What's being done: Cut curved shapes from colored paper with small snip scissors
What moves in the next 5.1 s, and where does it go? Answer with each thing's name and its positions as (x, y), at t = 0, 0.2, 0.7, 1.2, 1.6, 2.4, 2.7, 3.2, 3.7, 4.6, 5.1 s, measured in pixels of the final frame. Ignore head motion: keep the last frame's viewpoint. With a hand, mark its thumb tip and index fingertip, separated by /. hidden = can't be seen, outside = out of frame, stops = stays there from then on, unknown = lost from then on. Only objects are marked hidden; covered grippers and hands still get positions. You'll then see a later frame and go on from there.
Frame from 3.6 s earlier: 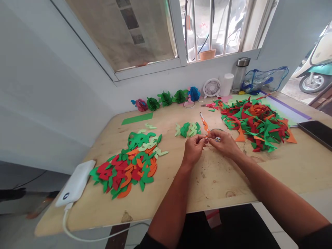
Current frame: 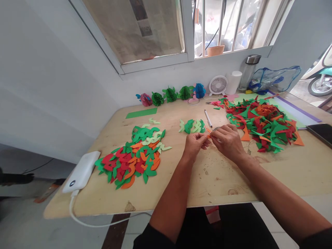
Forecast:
orange paper cutout: (208, 133) (208, 133) (207, 135) (210, 130) (214, 126) (214, 124) (213, 125) (211, 128) (203, 130) (209, 133) (210, 133)
left hand: (209, 137)/(210, 140) (210, 136)/(209, 140) (209, 136)/(209, 139) (209, 133)/(208, 136) (211, 133)/(210, 136) (211, 133)/(209, 139) (212, 133)/(210, 139) (207, 132)/(203, 127) (210, 134)/(204, 133) (212, 137)/(210, 136) (211, 137)/(211, 135)
right hand: (212, 135)/(213, 140) (212, 136)/(213, 140) (211, 136)/(211, 140) (217, 132)/(215, 133) (216, 130)/(216, 138) (215, 130)/(218, 139) (216, 131)/(218, 141) (214, 132)/(215, 140) (211, 138)/(211, 144) (214, 134)/(213, 137) (215, 135)/(213, 138)

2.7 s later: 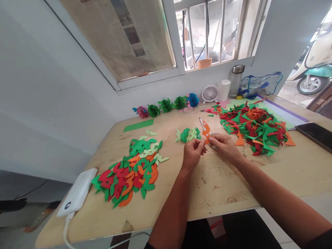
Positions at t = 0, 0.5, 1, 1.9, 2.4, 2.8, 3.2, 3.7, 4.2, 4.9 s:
orange paper cutout: (206, 133) (205, 136) (197, 139) (203, 141) (204, 140) (206, 142) (206, 145) (203, 147) (202, 148) (205, 149)
left hand: (206, 141)/(205, 147) (201, 140)/(198, 136) (205, 142)/(199, 141) (206, 145)/(205, 143) (206, 145)/(205, 143) (207, 147)/(206, 138) (205, 143)/(203, 135) (205, 142)/(203, 144) (205, 142)/(203, 144) (209, 143)/(207, 144)
right hand: (209, 139)/(213, 148) (208, 140)/(209, 147) (206, 145)/(207, 152) (207, 141)/(208, 144) (209, 142)/(208, 145) (210, 142)/(209, 145) (210, 143)/(210, 146) (209, 141)/(209, 144) (213, 138)/(209, 136) (209, 143)/(204, 133)

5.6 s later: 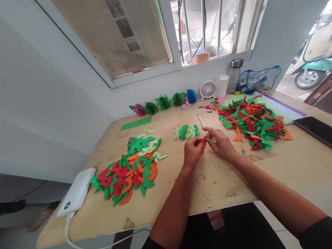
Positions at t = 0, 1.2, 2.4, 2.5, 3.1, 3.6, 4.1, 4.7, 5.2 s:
orange paper cutout: (203, 145) (202, 143) (201, 143) (201, 143) (200, 143) (201, 144) (205, 146) (196, 143) (200, 145)
left hand: (206, 140)/(207, 142) (205, 138)/(205, 142) (204, 144)/(206, 144) (204, 143)/(206, 143) (202, 137)/(202, 140) (203, 136)/(202, 140) (210, 140)/(207, 145) (200, 137)/(199, 138) (204, 141)/(202, 140)
right hand: (208, 139)/(201, 129) (208, 139)/(202, 130) (208, 139)/(201, 129) (208, 139)/(202, 129) (208, 138)/(203, 131) (207, 137)/(204, 140) (208, 137)/(210, 141) (214, 136)/(213, 136) (214, 138)/(210, 134)

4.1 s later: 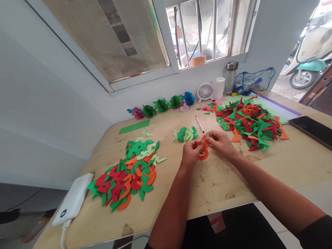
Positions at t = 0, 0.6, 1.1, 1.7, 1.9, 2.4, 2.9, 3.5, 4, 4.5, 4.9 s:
orange paper cutout: (203, 148) (194, 146) (198, 147) (198, 144) stops
small blue-handled snip scissors: hidden (209, 141) (208, 141) (210, 146) (210, 147) (208, 146) (206, 147) stops
left hand: (208, 142)/(205, 147) (198, 139)/(197, 140) (202, 143)/(200, 141) (202, 140)/(202, 142) (203, 141)/(203, 143) (201, 139)/(201, 142) (201, 139)/(202, 141) (202, 139)/(201, 144) stops
right hand: (206, 138)/(208, 143) (212, 137)/(211, 138) (212, 139)/(208, 136) (206, 141)/(203, 138) (205, 141)/(202, 139) (205, 141)/(202, 139) (206, 139)/(204, 137) (206, 139)/(204, 138) stops

